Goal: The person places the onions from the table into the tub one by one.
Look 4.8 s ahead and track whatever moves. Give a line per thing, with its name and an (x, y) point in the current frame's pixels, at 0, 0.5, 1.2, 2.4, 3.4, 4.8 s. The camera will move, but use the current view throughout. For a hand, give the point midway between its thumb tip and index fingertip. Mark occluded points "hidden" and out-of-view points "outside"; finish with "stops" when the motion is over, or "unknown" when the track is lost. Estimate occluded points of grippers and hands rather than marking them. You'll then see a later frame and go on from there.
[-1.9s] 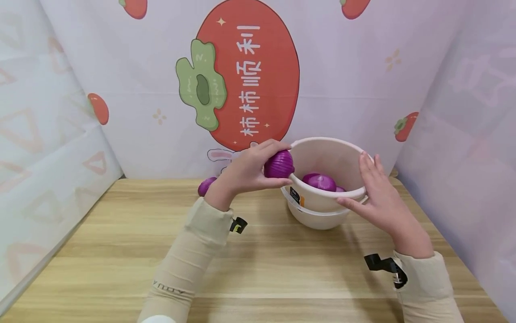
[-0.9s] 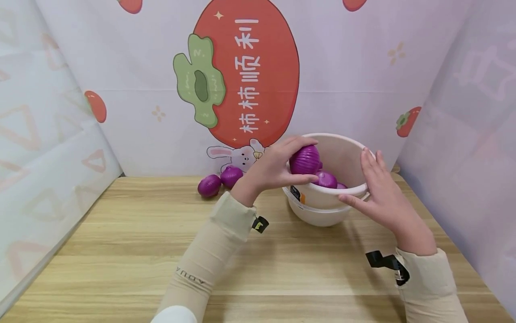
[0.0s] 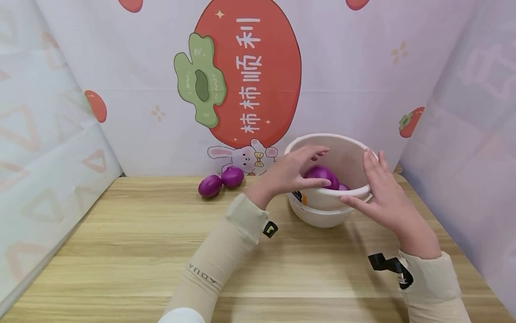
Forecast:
left hand: (330, 168) (329, 169) (321, 177) (288, 183) (245, 166) (221, 165)

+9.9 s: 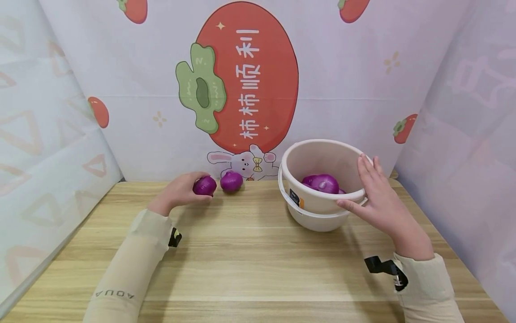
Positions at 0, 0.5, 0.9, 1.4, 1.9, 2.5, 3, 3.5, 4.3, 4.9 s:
purple onion: (205, 187) (202, 184) (202, 182) (203, 181) (204, 178) (203, 173) (202, 169) (199, 163) (204, 156) (220, 154)
left hand: (209, 188) (207, 186) (207, 183) (209, 182) (210, 179) (210, 174) (208, 171) (205, 166) (211, 159) (227, 157)

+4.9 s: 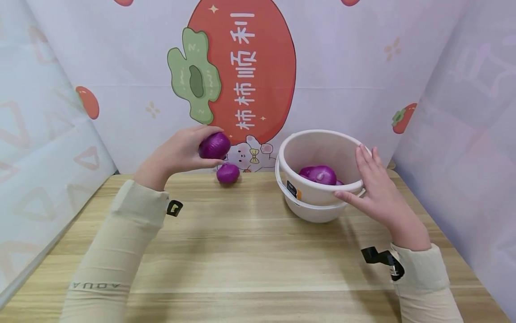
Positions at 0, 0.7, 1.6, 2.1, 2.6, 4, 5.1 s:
purple onion: (214, 146) (230, 147) (250, 152) (261, 149) (276, 147) (304, 154) (300, 165)
left hand: (222, 150) (239, 150) (259, 155) (269, 151) (285, 149) (313, 156) (309, 159)

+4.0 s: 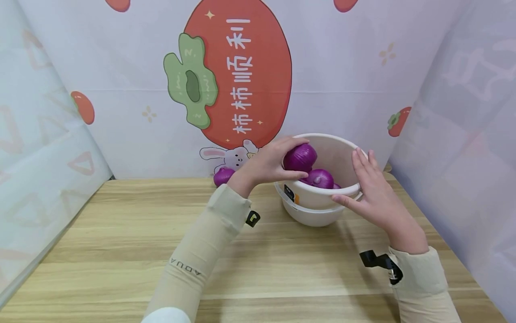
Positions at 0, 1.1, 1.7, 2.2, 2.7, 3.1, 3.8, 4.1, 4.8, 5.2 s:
purple onion: (300, 158) (297, 168) stops
left hand: (309, 159) (306, 162) (297, 162) (285, 167) (267, 168) (254, 169) (245, 175) (243, 176) (239, 177) (239, 181)

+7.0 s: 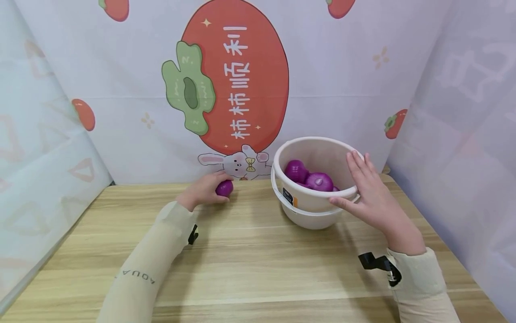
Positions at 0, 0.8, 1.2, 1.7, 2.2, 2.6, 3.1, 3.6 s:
purple onion: (223, 188) (216, 179) (214, 175) (213, 170) (213, 158) (222, 152) (236, 150) (251, 150)
left hand: (231, 191) (223, 182) (222, 179) (220, 173) (222, 161) (231, 155) (245, 154) (261, 153)

